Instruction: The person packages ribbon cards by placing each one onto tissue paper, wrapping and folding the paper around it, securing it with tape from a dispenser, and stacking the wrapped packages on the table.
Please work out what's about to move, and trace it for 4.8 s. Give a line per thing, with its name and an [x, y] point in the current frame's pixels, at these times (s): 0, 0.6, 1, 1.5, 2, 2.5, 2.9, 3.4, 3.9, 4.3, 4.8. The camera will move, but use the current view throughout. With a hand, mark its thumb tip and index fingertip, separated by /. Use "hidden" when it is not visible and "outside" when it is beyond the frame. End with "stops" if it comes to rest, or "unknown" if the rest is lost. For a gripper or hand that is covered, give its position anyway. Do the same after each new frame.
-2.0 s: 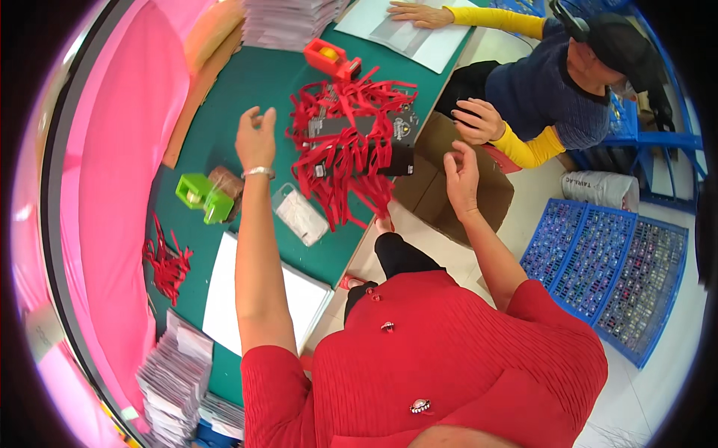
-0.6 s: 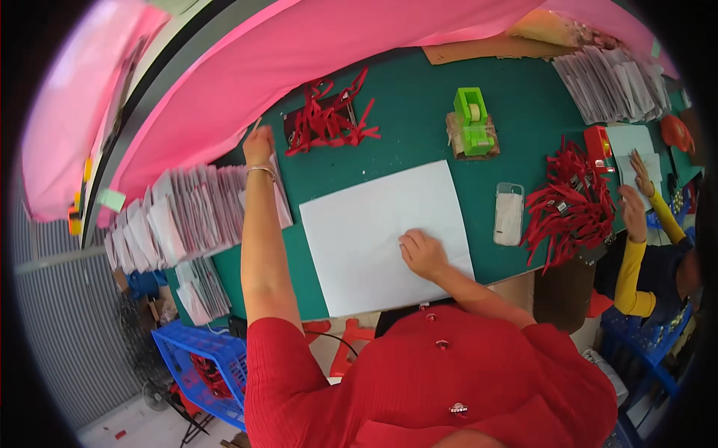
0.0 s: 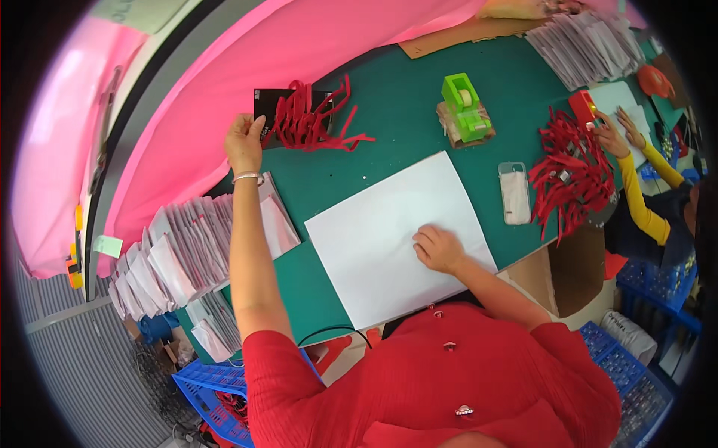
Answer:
black card with red ribbons: [298, 116] [320, 242] [346, 240] [399, 247] [386, 258] [370, 253] [372, 256] [375, 247] [377, 252] stops
left hand: [259, 118]/[255, 122] [282, 201]/[263, 203] [297, 219]/[279, 226] [357, 257]/[339, 248] [327, 283]/[331, 283] [342, 259]/[343, 263] [342, 262]/[341, 265] [335, 262]/[325, 263] [341, 265]/[335, 259] [342, 265]/[339, 261] [379, 320]/[360, 294]
right hand: [418, 246]/[418, 240] [364, 237]/[377, 162] [382, 271]/[393, 178] [401, 267]/[435, 180] [407, 274]/[368, 241] [394, 274]/[350, 241] [391, 275]/[350, 242] [516, 197]/[529, 193] [488, 200]/[497, 198] [446, 267]/[453, 256] [441, 244]/[447, 242]

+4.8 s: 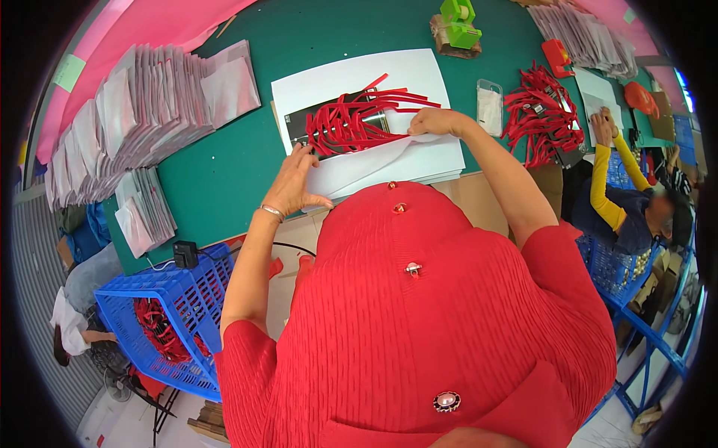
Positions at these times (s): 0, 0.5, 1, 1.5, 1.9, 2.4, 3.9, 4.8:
white tissue paper sheet: [359, 125] [361, 123] [360, 121] [361, 114] [361, 110] [359, 112] stops
left hand: [329, 200]/[314, 164] [328, 183]/[317, 166] [310, 160]/[306, 156] [296, 137]/[293, 141] [297, 130]/[289, 138] [282, 139]/[274, 146] [305, 139]/[305, 138] [302, 147]/[304, 139]
right hand: [409, 133]/[414, 136] [408, 130]/[415, 134] [416, 129]/[418, 133] [442, 111]/[442, 113] [445, 114]/[450, 115] [346, 127]/[345, 101] [407, 120]/[421, 97] [412, 107]/[412, 98]

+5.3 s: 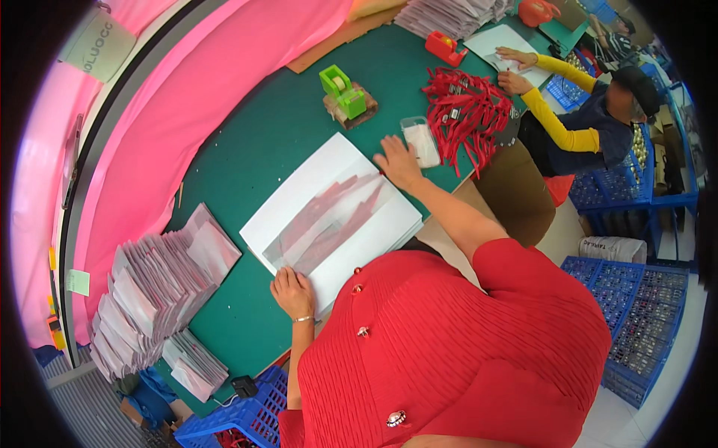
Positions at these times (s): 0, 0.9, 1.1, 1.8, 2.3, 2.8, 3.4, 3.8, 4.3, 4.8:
black card with red ribbons: [314, 224] [314, 224] [314, 224] [314, 224] [314, 224] [319, 218] [299, 247] [305, 235] [295, 244] [299, 245]
white tissue paper sheet: [322, 221] [322, 222] [323, 221] [318, 226] [326, 219] [325, 212] [300, 246] [305, 234] [295, 243] [299, 245]
piece of clear tape: hidden [365, 108] [368, 116] [321, 240] hidden hidden hidden hidden hidden hidden
left hand: [297, 274]/[288, 267] [298, 274]/[288, 268] [298, 273]/[288, 266] [299, 271]/[288, 260] [322, 254]/[311, 231] [322, 254]/[316, 231] [278, 265]/[275, 255] [301, 258]/[285, 237] [299, 274]/[288, 267] [307, 274]/[312, 271]
right hand: [373, 157]/[379, 142] [359, 105]/[369, 105] [368, 114]/[377, 113] [320, 237]/[326, 238] [353, 222]/[352, 227] [362, 183]/[376, 181] [301, 251]/[293, 228] [302, 266]/[285, 238] [299, 255]/[288, 228] [301, 257]/[291, 230]

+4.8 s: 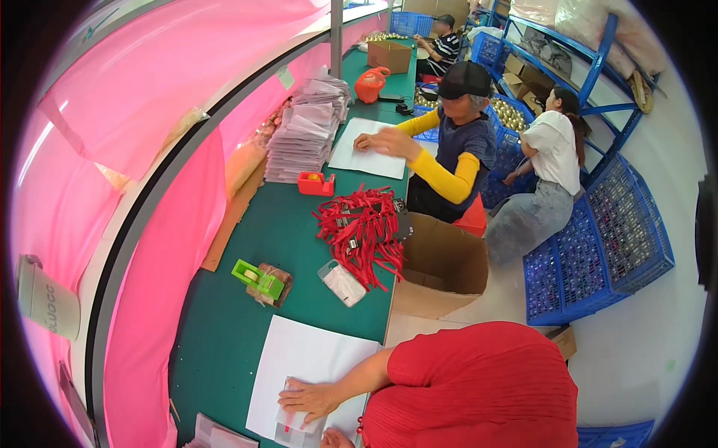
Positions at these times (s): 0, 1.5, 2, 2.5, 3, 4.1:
black card with red ribbons: [298, 417] [297, 420] [292, 433] [224, 439] [227, 437] outside
white tissue paper sheet: [298, 417] [297, 420] [292, 433] [223, 439] [227, 438] outside
left hand: [320, 432]/[322, 427] [306, 431]/[306, 428] outside/[275, 446] outside outside outside
right hand: [306, 424]/[285, 408] [314, 425]/[282, 408] [273, 417]/[273, 414] [216, 423]/[217, 420] [219, 423]/[225, 419] [305, 418]/[298, 416]

